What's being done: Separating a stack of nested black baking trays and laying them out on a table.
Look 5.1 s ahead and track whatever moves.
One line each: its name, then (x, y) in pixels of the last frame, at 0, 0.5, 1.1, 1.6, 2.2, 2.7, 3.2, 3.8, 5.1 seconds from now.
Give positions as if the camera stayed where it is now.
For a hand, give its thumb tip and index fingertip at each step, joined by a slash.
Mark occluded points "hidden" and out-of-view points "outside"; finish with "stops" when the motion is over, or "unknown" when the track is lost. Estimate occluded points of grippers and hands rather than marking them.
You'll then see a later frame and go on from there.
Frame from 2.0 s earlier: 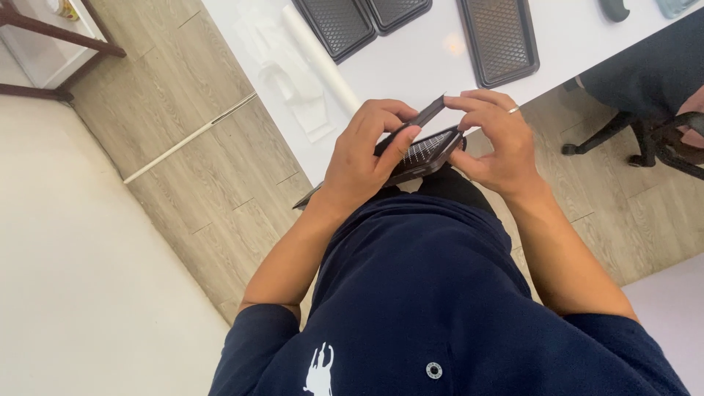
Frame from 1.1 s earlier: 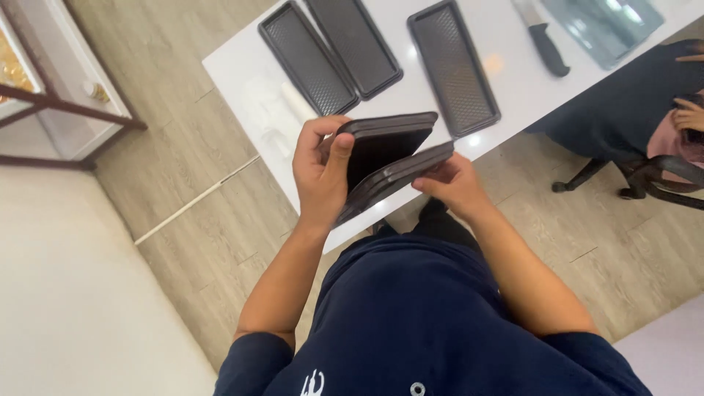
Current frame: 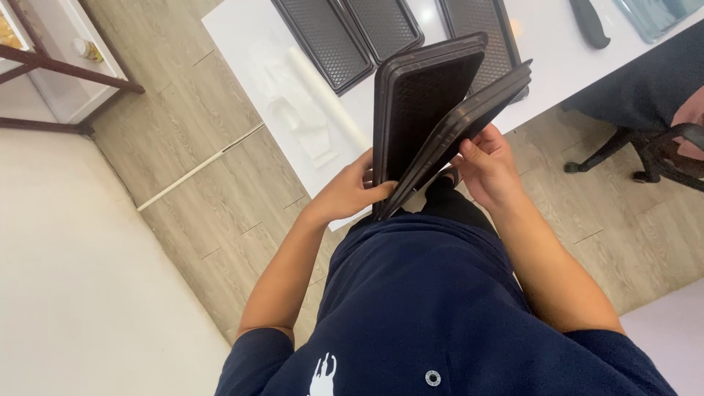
stack of black baking trays: (418, 110) (373, 98) (386, 96) (396, 86) (380, 77) (419, 59) (539, 65) (468, 91) (417, 86)
black baking tray: hidden hidden hidden hidden hidden hidden (575, 140) (499, 147) (479, 110)
left hand: (399, 184)/(399, 151) (360, 137)/(354, 114) (393, 165)/(345, 115) (390, 162)/(359, 116) (379, 148)/(388, 146) (399, 160)/(412, 145) (432, 202)/(451, 195) (392, 166)/(401, 183) (387, 196)/(397, 180)
right hand: (461, 140)/(461, 126) (448, 133)/(437, 129) (465, 116)/(452, 125) (481, 116)/(457, 116) (442, 113)/(445, 89) (470, 104)/(475, 79) (554, 175)/(539, 151) (492, 157)/(488, 141) (449, 146)/(456, 128)

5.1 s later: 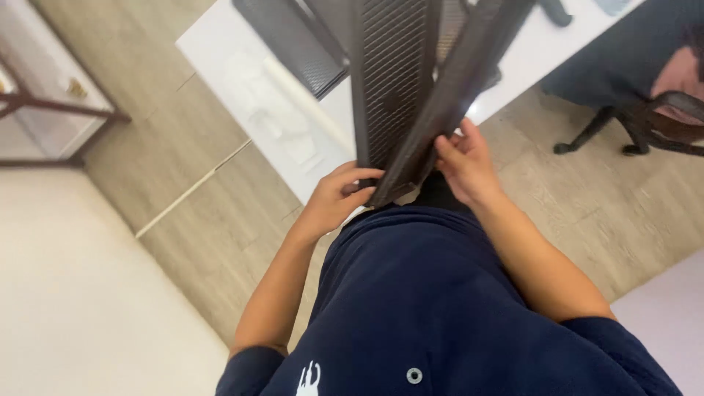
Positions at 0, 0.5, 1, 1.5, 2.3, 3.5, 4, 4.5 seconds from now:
stack of black baking trays: (394, 77) (403, 92) (307, 55) (469, 8) (403, 65) (321, 136) (370, 142) (437, 90)
black baking tray: (456, 93) (481, 110) (424, 97) (373, 73) stops
black baking tray: (453, 31) (453, 31) (453, 31) (453, 31) outside outside stops
left hand: (376, 189)/(384, 172) (371, 174)/(391, 151) (295, 145)/(272, 108) (438, 93)/(409, 56) (388, 96)/(378, 95) (296, 162)/(294, 146) (334, 161)/(323, 138) (436, 126)/(427, 119)
right hand: (432, 133)/(437, 116) (473, 115)/(463, 94) (451, 95)/(455, 93) (472, 55)/(468, 43) outside (340, 166)/(336, 150) (376, 161)/(380, 164) (440, 129)/(442, 137)

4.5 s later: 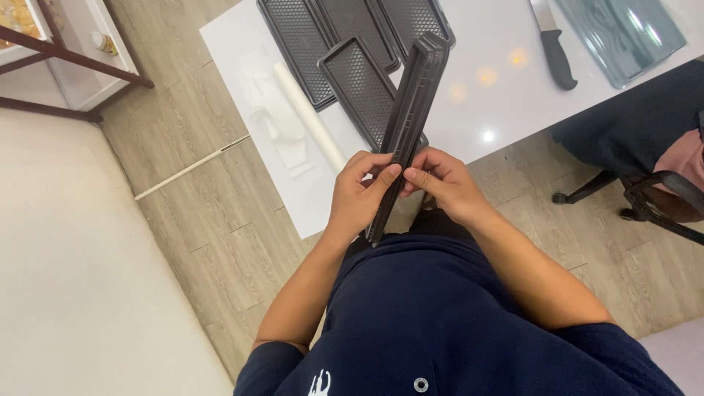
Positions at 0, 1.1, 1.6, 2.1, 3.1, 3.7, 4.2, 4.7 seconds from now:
stack of black baking trays: (407, 132) (395, 152) (329, 191) (348, 183) (404, 134) (407, 153) (369, 171) (311, 237)
left hand: (399, 165)/(395, 156) (407, 166)/(391, 142) (326, 204)/(324, 183) (334, 220)/(333, 199) (397, 164)/(390, 127) (411, 142)/(408, 133) (371, 197)/(367, 187) (314, 246)/(313, 236)
right hand: (404, 168)/(406, 175) (397, 182)/(401, 188) (338, 213)/(347, 218) (348, 198)/(350, 214) (402, 153)/(412, 176) (410, 165)/(424, 178) (384, 194)/(377, 203) (328, 238)/(337, 266)

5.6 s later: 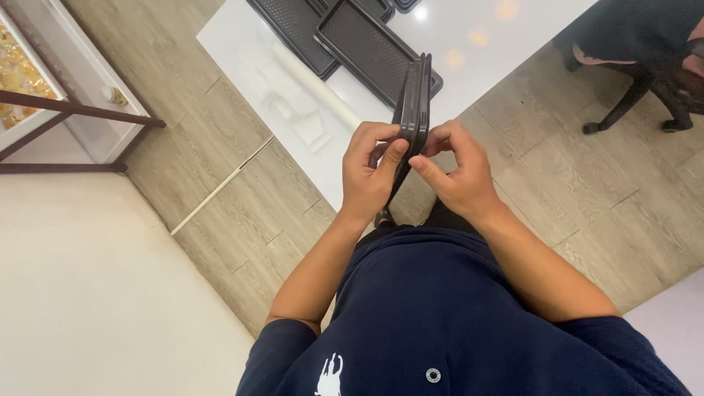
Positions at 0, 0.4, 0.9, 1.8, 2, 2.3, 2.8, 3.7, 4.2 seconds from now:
stack of black baking trays: (411, 126) (455, 109) (446, 115) (343, 161) (335, 159) (329, 156) (325, 147) (370, 122) (335, 146)
left hand: (405, 138)/(403, 128) (474, 137)/(450, 107) (468, 139)/(445, 119) (343, 178)/(338, 158) (337, 181)/(331, 160) (335, 181)/(325, 158) (362, 152)/(353, 147) (383, 141)/(403, 134) (321, 152)/(335, 162)
right hand: (410, 154)/(428, 145) (461, 120)/(465, 120) (460, 126)/(456, 127) (361, 168)/(368, 171) (351, 173)/(360, 172) (345, 169)/(352, 173) (378, 153)/(379, 105) (416, 130)/(413, 77) (361, 160)/(354, 114)

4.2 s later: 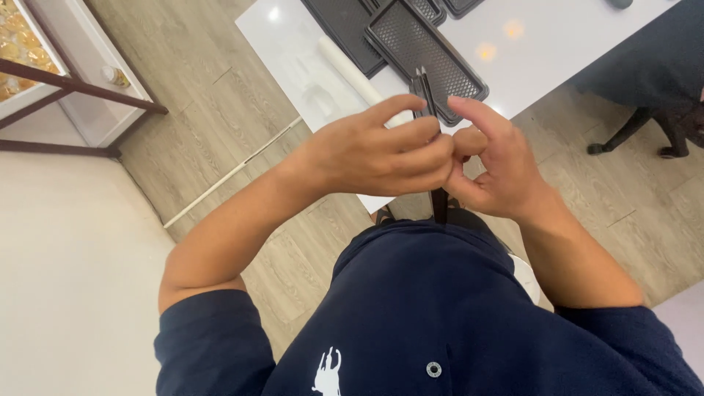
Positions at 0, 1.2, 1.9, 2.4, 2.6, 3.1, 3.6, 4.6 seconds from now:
stack of black baking trays: (430, 137) (428, 164) (474, 185) (545, 172) (550, 173) (525, 186) (420, 227) (383, 270)
left hand: (427, 141)/(436, 153) (408, 210)/(404, 178) (459, 186)/(472, 173) (537, 179)/(551, 163) (535, 185)/(542, 173) (514, 203)/(520, 193) (436, 278)/(444, 267) (396, 315)/(386, 317)
right hand: (442, 155)/(452, 106) (455, 183)/(450, 153) (506, 152)/(511, 103) (551, 144)/(537, 113) (552, 154)/(547, 129) (544, 180)/(532, 164) (455, 264)/(441, 220) (413, 317)/(410, 292)

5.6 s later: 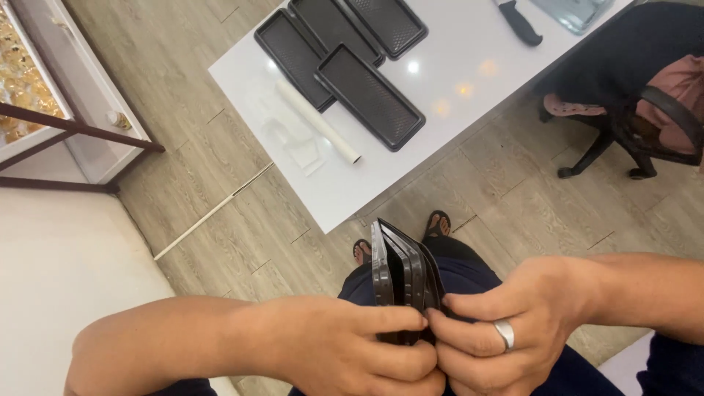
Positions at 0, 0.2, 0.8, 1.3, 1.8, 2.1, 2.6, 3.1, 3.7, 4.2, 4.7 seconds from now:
stack of black baking trays: (405, 280) (452, 266) (465, 216) (321, 182) (262, 211) (258, 227) (287, 262) (402, 167) (319, 129) (287, 198) (303, 194)
left hand: (394, 376)/(424, 375) (451, 353)/(501, 351) (475, 338)/(503, 303) (321, 225)/(342, 219) (254, 265)/(270, 267) (243, 296)/(260, 298) (243, 380)/(317, 372) (390, 271)/(389, 260) (275, 73)/(289, 78) (259, 98)/(259, 92) (263, 97)/(258, 86)
right hand: (471, 380)/(439, 362) (545, 354)/(502, 339) (564, 283)/(533, 272) (354, 179)/(353, 187) (308, 232)/(302, 235) (292, 256)/(300, 263) (351, 340)/(364, 343) (470, 228)/(444, 219) (356, 78)/(339, 79) (351, 115)/(327, 111) (377, 126)/(359, 122)

